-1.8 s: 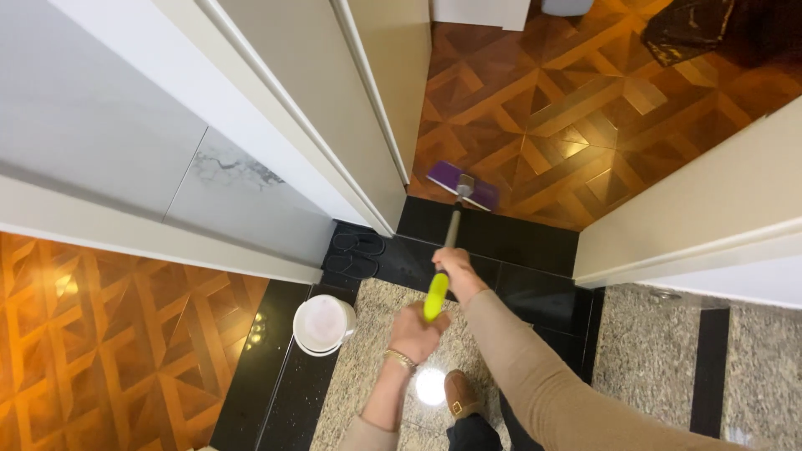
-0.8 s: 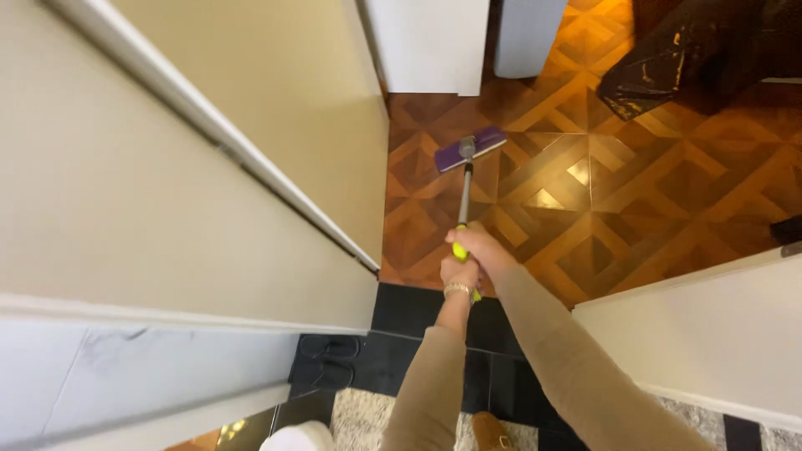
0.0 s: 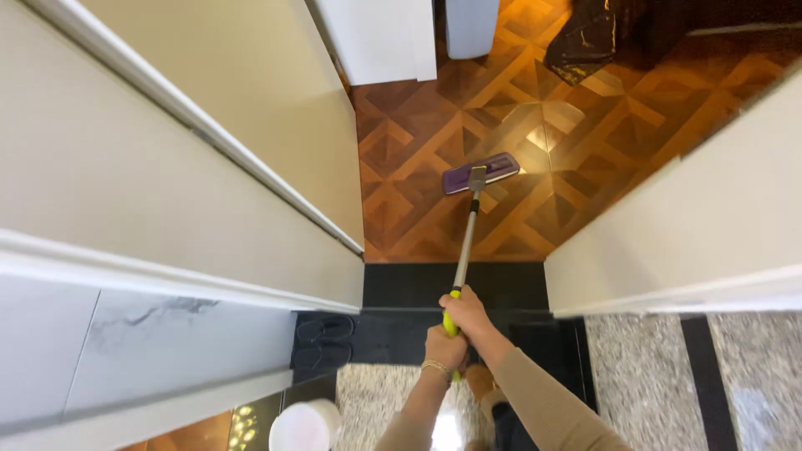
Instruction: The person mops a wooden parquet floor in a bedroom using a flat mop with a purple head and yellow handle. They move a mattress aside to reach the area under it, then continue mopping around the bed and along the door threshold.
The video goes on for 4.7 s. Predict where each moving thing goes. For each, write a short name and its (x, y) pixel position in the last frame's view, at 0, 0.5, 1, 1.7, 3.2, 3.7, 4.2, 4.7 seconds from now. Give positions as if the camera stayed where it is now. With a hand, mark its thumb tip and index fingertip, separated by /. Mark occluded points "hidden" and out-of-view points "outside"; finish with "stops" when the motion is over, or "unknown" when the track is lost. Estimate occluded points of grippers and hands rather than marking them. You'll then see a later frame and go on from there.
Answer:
flat mop with purple head and yellow handle: (467, 243) (497, 233) (493, 114) (514, 173) (501, 192) (451, 230) (518, 160) (546, 147)
left hand: (462, 333)/(463, 338) (507, 316)/(499, 309) (500, 171)/(498, 176) (515, 252)/(515, 257) (462, 272)/(464, 277) (384, 286)/(379, 285) (462, 197)/(459, 195) (508, 199)/(499, 198)
right hand: (439, 298)/(450, 297) (479, 291)/(488, 281) (477, 157)/(487, 156) (499, 226)/(505, 230) (456, 239)/(477, 238) (379, 255)/(397, 255) (462, 174)/(470, 181) (504, 173)/(505, 181)

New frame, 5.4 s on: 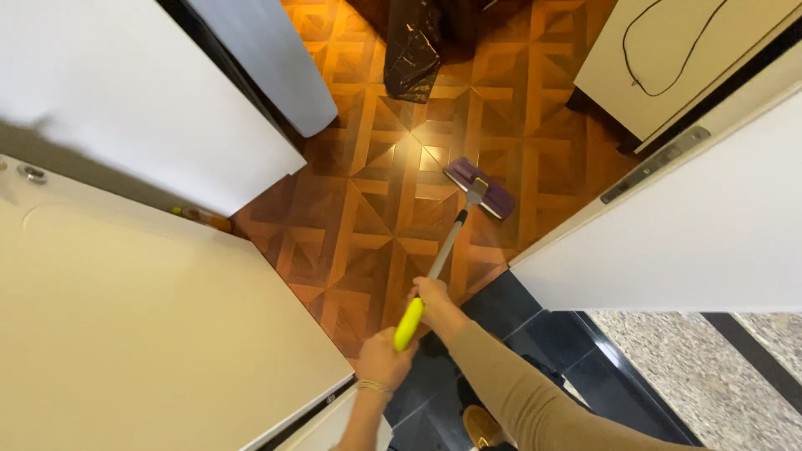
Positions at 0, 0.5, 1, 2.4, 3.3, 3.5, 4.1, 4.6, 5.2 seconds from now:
flat mop with purple head and yellow handle: (447, 246) (486, 151) (526, 94) (499, 168) (523, 165) (481, 185) (501, 167) (571, 113) (591, 136)
left hand: (416, 342)/(400, 345) (453, 218)/(448, 216) (506, 144)/(501, 144) (442, 225)/(436, 217) (496, 231)/(475, 244) (414, 254)/(398, 255) (436, 202)/(430, 195) (519, 146)/(515, 149) (523, 166)/(530, 159)
right hand: (415, 280)/(415, 283) (461, 178)/(457, 188) (510, 126)/(510, 133) (463, 191)/(467, 196) (496, 204)/(495, 205) (435, 227)/(438, 220) (467, 180)/(460, 184) (546, 130)/(545, 139) (558, 153)/(552, 159)

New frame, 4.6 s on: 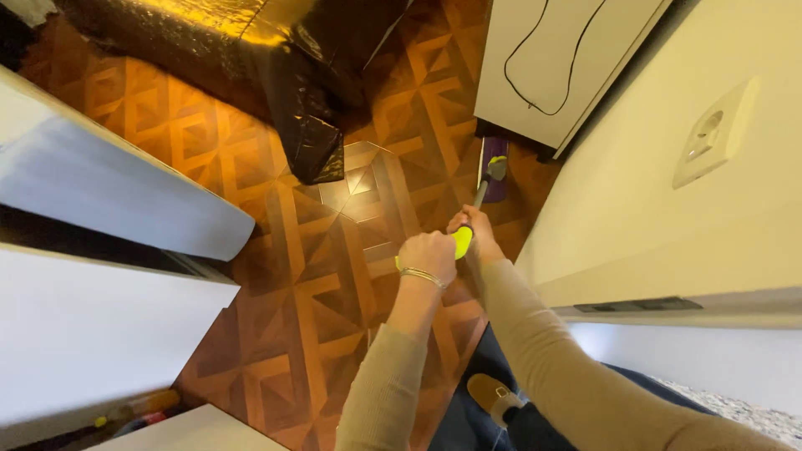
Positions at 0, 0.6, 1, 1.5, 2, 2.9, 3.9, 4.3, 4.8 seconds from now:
flat mop with purple head and yellow handle: (480, 197) (505, 196) (508, 230) (506, 237) (497, 270) (409, 428) outside outside outside
left hand: (446, 260)/(443, 261) (458, 264)/(461, 252) (463, 311)/(456, 298) (481, 323)/(469, 319) (465, 401)/(460, 394) outside outside outside outside
right hand: (463, 208)/(466, 219) (482, 211)/(479, 218) (478, 251)/(473, 262) (478, 280)/(484, 281) (476, 307)/(476, 310) (397, 439)/(398, 432) outside outside outside

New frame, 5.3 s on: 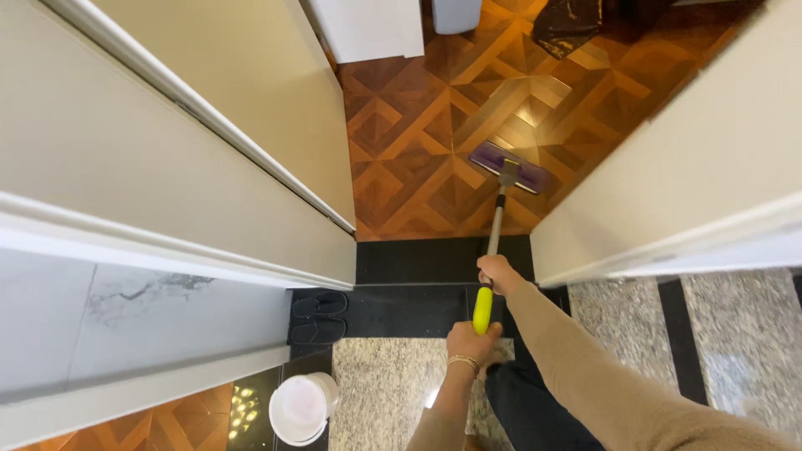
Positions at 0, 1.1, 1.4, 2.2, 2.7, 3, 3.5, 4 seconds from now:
flat mop with purple head and yellow handle: (495, 232) (549, 352) (493, 345) (383, 322) (368, 215) (377, 205) (411, 298) (437, 232)
left hand: (499, 328)/(484, 341) outside outside outside (398, 311)/(396, 316) (416, 291)/(414, 296) (436, 441)/(420, 448) (448, 336)/(444, 332)
right hand: (476, 263)/(477, 268) (546, 387)/(555, 386) (483, 381)/(488, 380) (381, 352)/(383, 351) (366, 251)/(371, 253) (378, 231)/(382, 238) (407, 328)/(406, 332) (425, 260)/(425, 266)

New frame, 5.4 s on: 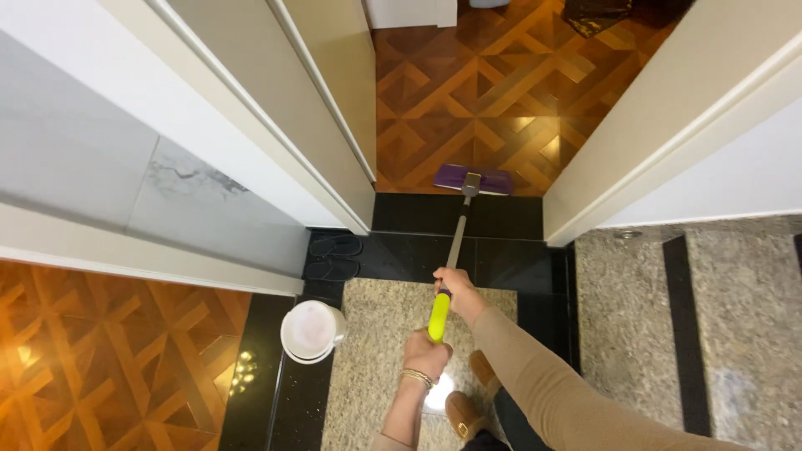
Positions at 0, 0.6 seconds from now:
flat mop with purple head and yellow handle: (457, 242) (454, 201)
left hand: (443, 355)/(443, 344) (374, 247)/(364, 238)
right hand: (434, 275)/(436, 275) (411, 200)/(414, 207)

